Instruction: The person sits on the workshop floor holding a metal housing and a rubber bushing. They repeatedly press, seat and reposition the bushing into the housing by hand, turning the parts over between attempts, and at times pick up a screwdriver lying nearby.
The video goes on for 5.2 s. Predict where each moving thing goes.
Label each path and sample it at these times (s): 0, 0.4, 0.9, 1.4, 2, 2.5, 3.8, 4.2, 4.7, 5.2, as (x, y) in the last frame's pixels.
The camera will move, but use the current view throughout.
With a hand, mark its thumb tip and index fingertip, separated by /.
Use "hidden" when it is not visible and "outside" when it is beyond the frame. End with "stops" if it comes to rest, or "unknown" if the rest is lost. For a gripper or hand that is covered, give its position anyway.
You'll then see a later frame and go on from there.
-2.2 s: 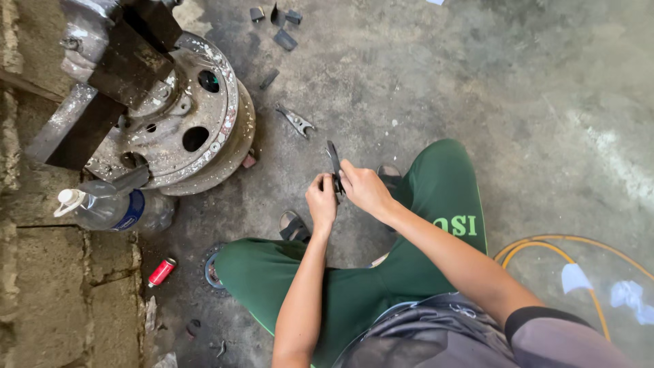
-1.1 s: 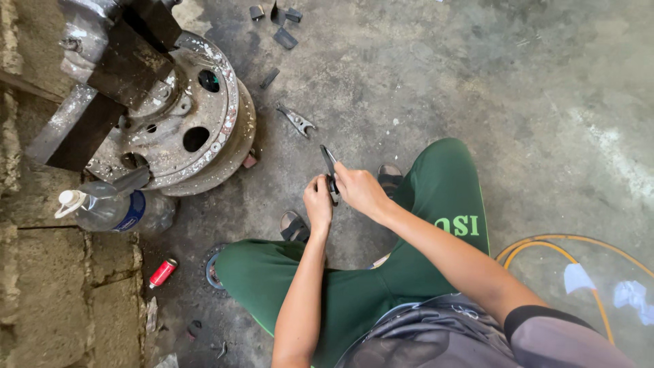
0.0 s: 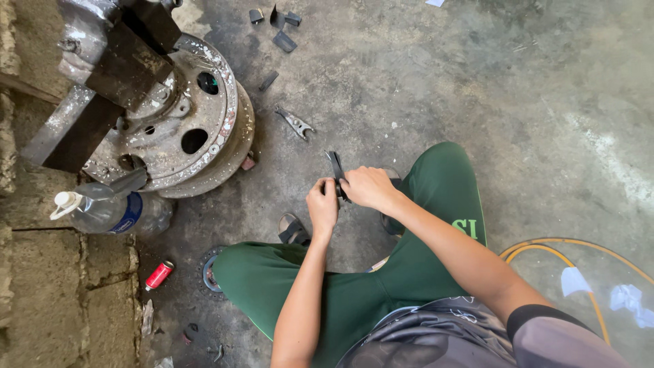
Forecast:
round metal bearing housing: (335, 189) (332, 187) (331, 186) (331, 186) (327, 187) (328, 187) (325, 186) (327, 185) (317, 183) (313, 183)
dark gray flexible strip: (337, 170) (336, 166) (333, 161) (334, 163) (331, 169) (331, 167) (328, 166) (331, 161) (332, 144) (344, 133)
left hand: (329, 177)/(333, 180) (327, 176)/(329, 179) (325, 177)/(330, 181) (325, 176)/(330, 180) (321, 175)/(328, 181) (321, 176)/(326, 180) (319, 175)/(326, 184) (320, 175)/(329, 184) (301, 173)/(314, 166) (294, 174)/(315, 164)
right hand: (342, 180)/(350, 185) (340, 175)/(347, 181) (337, 173)/(345, 179) (338, 177)/(345, 182) (335, 179)/(342, 184) (335, 177)/(343, 181) (332, 174)/(342, 179) (336, 174)/(345, 179) (335, 158)/(345, 162) (341, 143)/(354, 160)

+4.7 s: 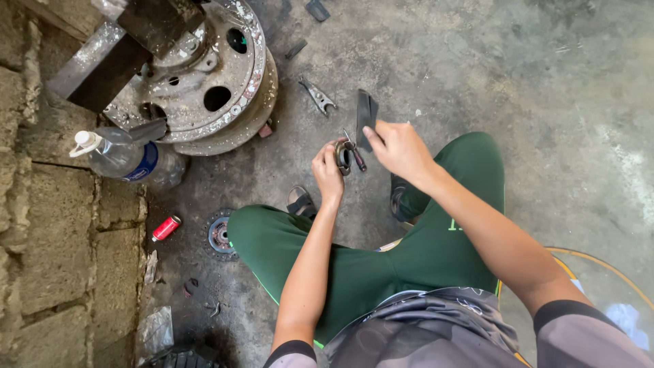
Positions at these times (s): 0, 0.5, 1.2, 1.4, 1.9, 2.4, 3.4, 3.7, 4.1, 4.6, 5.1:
round metal bearing housing: (342, 157) (338, 157) (330, 170) (323, 153) (318, 171) (339, 186) (430, 258) (424, 251) (419, 269) (347, 202) (334, 210)
dark gray flexible strip: (366, 119) (380, 109) (364, 167) (358, 175) (368, 190) (385, 199) hidden hidden hidden (374, 205) (382, 190)
left hand: (328, 146)/(341, 140) (320, 146)/(342, 139) (312, 154)/(343, 153) (301, 145)/(321, 132) (284, 178)/(315, 145) (308, 178)/(352, 160) (397, 261)/(448, 232) (391, 250)/(445, 227) (383, 263)/(441, 256) (332, 185)/(356, 188) (316, 194)/(336, 187)
right hand: (367, 134)/(376, 139) (375, 119)/(385, 139) (359, 172)/(364, 170) (352, 180)/(359, 179) (358, 194)/(365, 192) (374, 186)/(372, 195) (368, 191)/(366, 187) (364, 193)/(364, 190) (355, 199)/(359, 196) (363, 201)/(369, 194) (382, 182)/(373, 170)

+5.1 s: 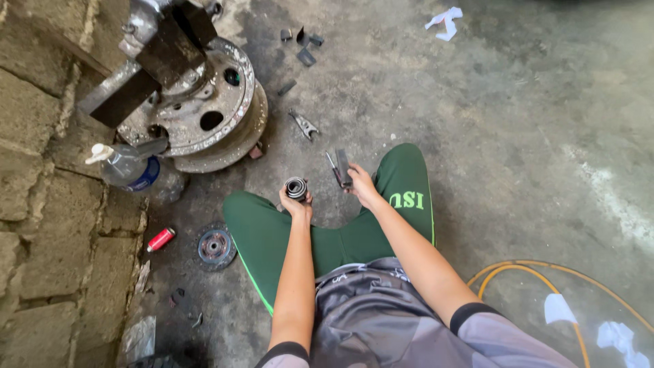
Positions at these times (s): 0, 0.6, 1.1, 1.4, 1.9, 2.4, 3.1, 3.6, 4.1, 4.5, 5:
round metal bearing housing: (296, 189) (300, 189) (300, 186) (300, 185) (300, 185) (301, 184) (310, 181) (309, 178) (315, 176) (320, 175) (323, 176)
dark gray flexible strip: (343, 168) (351, 145) (370, 127) (357, 142) (370, 142) (367, 148) (330, 187) (326, 181) (319, 178) (328, 177) (328, 178)
left hand: (278, 173)/(297, 166) (283, 173)/(301, 165) (282, 172)/(299, 165) (282, 171)/(301, 165) (282, 172)/(301, 166) (283, 170)/(302, 164) (293, 165)/(311, 159) (307, 166)/(312, 158) (316, 173)/(313, 155) (328, 175)/(323, 157) (330, 175)/(324, 159)
right hand: (341, 158)/(335, 149) (350, 148)/(346, 134) (376, 147)/(365, 135) (365, 164)/(352, 144) (379, 162)/(366, 157) (382, 157)/(362, 152) (330, 192)/(320, 176) (333, 190)/(317, 168) (339, 189)/(317, 175) (352, 186)/(332, 175) (348, 190)/(336, 182)

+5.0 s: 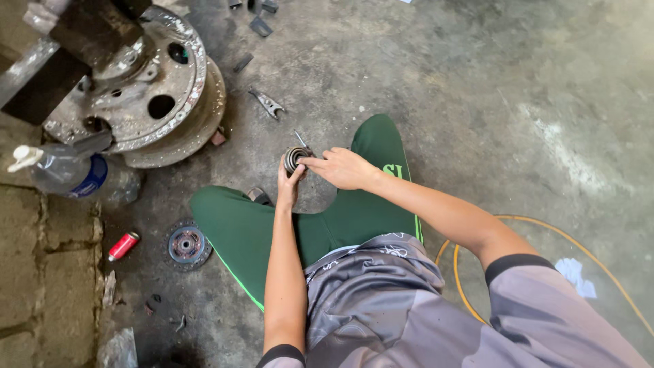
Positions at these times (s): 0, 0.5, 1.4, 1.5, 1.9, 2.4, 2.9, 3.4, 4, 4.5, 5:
round metal bearing housing: (297, 159) (298, 162) (290, 136) (287, 130) (279, 125) (269, 123) (271, 124) (266, 123) (271, 124) (269, 130) (265, 138)
dark gray flexible strip: (304, 160) (306, 160) (306, 150) (301, 145) (289, 144) (279, 140) (272, 133) (268, 132) (270, 129) (269, 140) (266, 147)
left hand: (305, 158)/(296, 141) (292, 151)/(299, 142) (287, 126)/(283, 119) (281, 118)/(275, 107) (266, 115)/(277, 110) (254, 115)/(269, 113) (255, 119)/(272, 116) (253, 117)/(267, 113) (253, 117)/(271, 117) (254, 120)/(269, 124) (257, 127)/(266, 133)
right hand: (326, 172)/(312, 164) (316, 170)/(309, 164) (301, 153)/(293, 141) (298, 150)/(290, 139) (285, 147)/(280, 132) (276, 142)/(272, 135) (270, 139)/(272, 144) (268, 140)/(274, 149) (267, 139)/(273, 146) (269, 147)/(266, 142) (276, 157)/(272, 154)

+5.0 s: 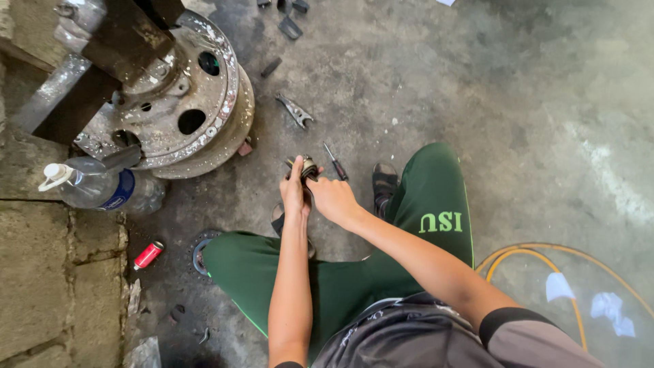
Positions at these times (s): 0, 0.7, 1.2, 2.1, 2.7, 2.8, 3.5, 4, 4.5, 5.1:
round metal bearing housing: (307, 169) (308, 165) (305, 172) (302, 175) (295, 174) (301, 175) (304, 173) (303, 174) (303, 175) (292, 177)
dark gray flexible strip: (308, 179) (312, 175) (313, 181) (311, 189) (303, 190) (305, 188) (308, 179) (306, 180) (305, 184) (295, 186)
left hand: (299, 158)/(307, 163) (288, 160)/(303, 158) (286, 160)/(306, 148) (285, 163)/(296, 146) (280, 160)/(290, 154) (287, 159)/(296, 152) (291, 156)/(300, 162) (288, 156)/(300, 161) (289, 157)/(298, 163) (277, 160)/(292, 165)
right hand: (317, 191)/(313, 186) (316, 182)/(311, 176) (308, 189)/(311, 196) (306, 197)/(307, 200) (312, 198)/(303, 188) (313, 198)/(307, 190) (318, 197)/(309, 188) (316, 199)/(308, 190) (311, 197)/(307, 192) (310, 203)/(300, 191)

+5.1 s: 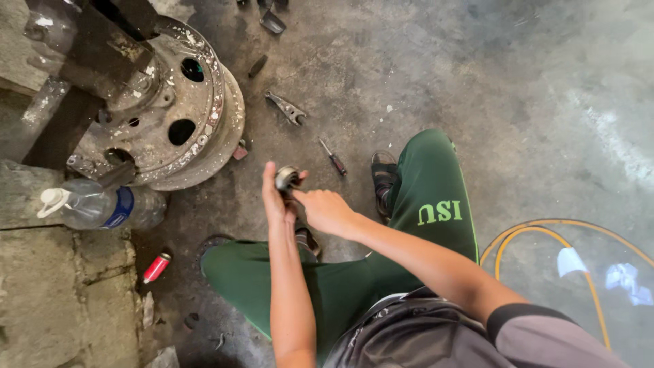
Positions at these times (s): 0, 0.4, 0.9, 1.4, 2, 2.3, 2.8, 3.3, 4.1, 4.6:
round metal bearing housing: (287, 180) (294, 178) (293, 176) (297, 166) (298, 167) (300, 167) (302, 158) (302, 164) (303, 165) (296, 167)
dark gray flexible strip: (291, 189) (299, 187) (297, 184) (305, 178) (307, 181) (306, 176) (307, 164) (299, 176) (303, 180) (304, 183)
left hand: (271, 165)/(287, 168) (279, 161)/(289, 166) (278, 160)/(284, 162) (275, 159)/(295, 150) (278, 157)/(293, 148) (279, 157)/(295, 152) (276, 161)/(290, 148) (289, 157)/(297, 154) (291, 159)/(284, 156) (286, 160)/(295, 148)
right hand: (307, 205)/(297, 193) (309, 202)/(303, 197) (306, 199)/(298, 193) (303, 190)/(306, 194) (306, 189)/(308, 193) (306, 187)/(309, 192) (310, 177)/(308, 177) (316, 189)/(307, 181) (319, 189)/(307, 180) (312, 191)/(302, 180)

